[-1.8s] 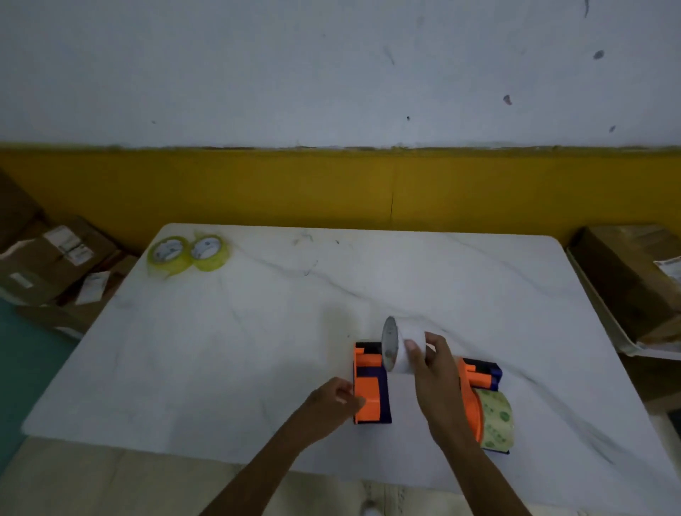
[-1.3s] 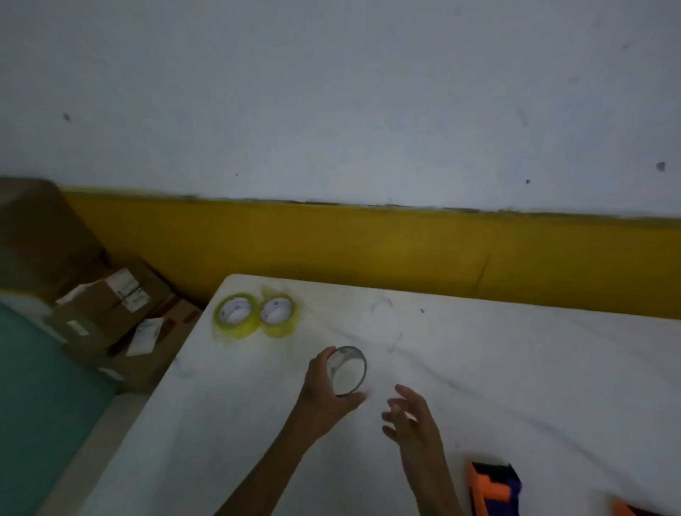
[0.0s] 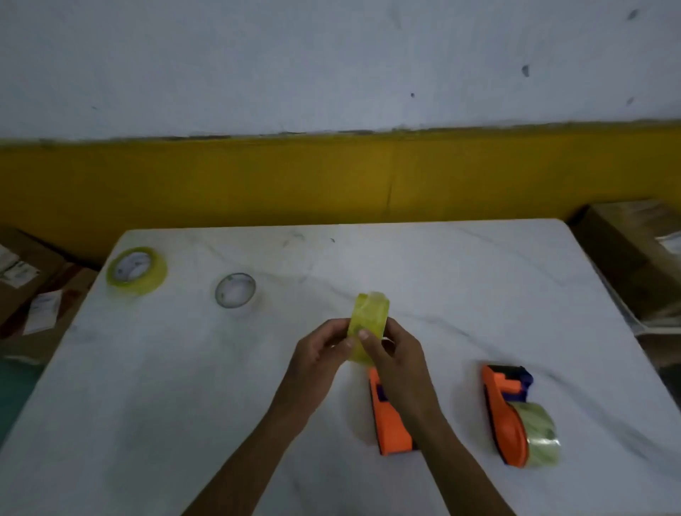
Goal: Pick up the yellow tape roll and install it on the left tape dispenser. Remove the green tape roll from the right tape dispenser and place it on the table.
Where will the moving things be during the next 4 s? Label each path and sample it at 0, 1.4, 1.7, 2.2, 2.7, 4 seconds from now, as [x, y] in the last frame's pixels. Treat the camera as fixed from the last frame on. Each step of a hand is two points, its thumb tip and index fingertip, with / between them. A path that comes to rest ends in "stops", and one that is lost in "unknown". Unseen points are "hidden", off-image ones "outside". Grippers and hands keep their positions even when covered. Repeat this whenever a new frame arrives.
yellow tape roll: [368, 327] [398, 427] [398, 427] [404, 387] [385, 414] [377, 422]
orange and blue tape dispenser: [392, 415] [398, 407] [398, 406] [407, 364] [381, 397] [378, 397]
left hand: [354, 341]/[362, 329] [414, 409]/[415, 421] [413, 416]/[413, 424] [409, 379]/[421, 384] [395, 393]/[403, 408] [535, 399]/[543, 413]
right hand: [361, 329]/[354, 327] [391, 323]/[377, 329] [390, 323]/[391, 327] [407, 340]/[396, 350] [395, 411]/[381, 411] [552, 445]/[555, 422]

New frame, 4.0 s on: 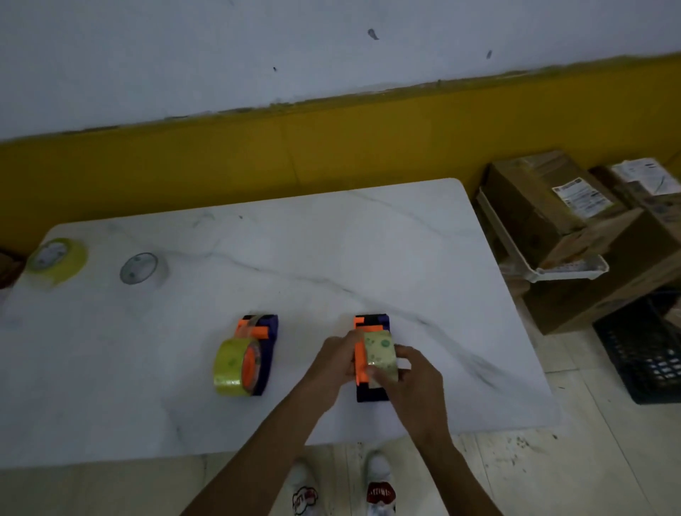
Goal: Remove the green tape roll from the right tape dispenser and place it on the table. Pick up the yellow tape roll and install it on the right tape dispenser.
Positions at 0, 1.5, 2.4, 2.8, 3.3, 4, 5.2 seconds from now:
green patterned tape roll: [380, 356] [92, 268] [97, 275] stops
yellow tape roll: [56, 260] [56, 260] [115, 291] [255, 316] [425, 367] [396, 359] [385, 363]
orange and blue tape dispenser: [371, 357] hidden [383, 349] [383, 349] [375, 353] [371, 353] [383, 358]
left hand: [362, 332]/[374, 345] [97, 267]/[72, 247] [59, 265]/[89, 266] [232, 319]/[240, 297] [361, 369]/[355, 364] [370, 344]/[384, 362] [408, 366]/[403, 366]
right hand: [369, 369]/[384, 352] [100, 241]/[102, 243] [73, 290]/[82, 252] [237, 317]/[254, 280] [425, 353]/[412, 360] [403, 342]/[400, 346] [384, 283]/[378, 283]

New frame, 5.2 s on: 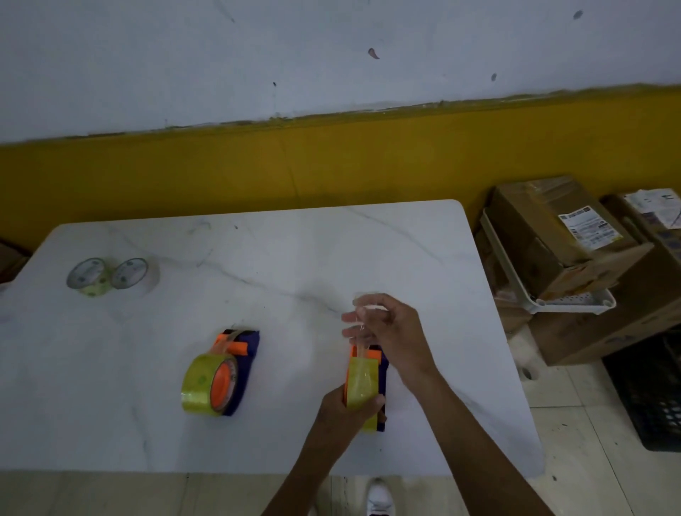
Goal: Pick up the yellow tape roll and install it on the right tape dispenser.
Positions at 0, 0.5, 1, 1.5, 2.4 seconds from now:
yellow tape roll: [363, 392] [364, 400] [350, 386] [336, 383] [298, 386]
orange and blue tape dispenser: [367, 383] [365, 390] [364, 383] [336, 373] [333, 358]
left hand: [382, 399]/[378, 398] [372, 404]/[375, 406] [358, 375]/[369, 385] [344, 379]/[347, 386] [226, 383]/[214, 369]
right hand: [361, 311]/[355, 310] [384, 282]/[385, 282] [367, 353]/[354, 359] [343, 372]/[337, 384] [315, 374]/[320, 361]

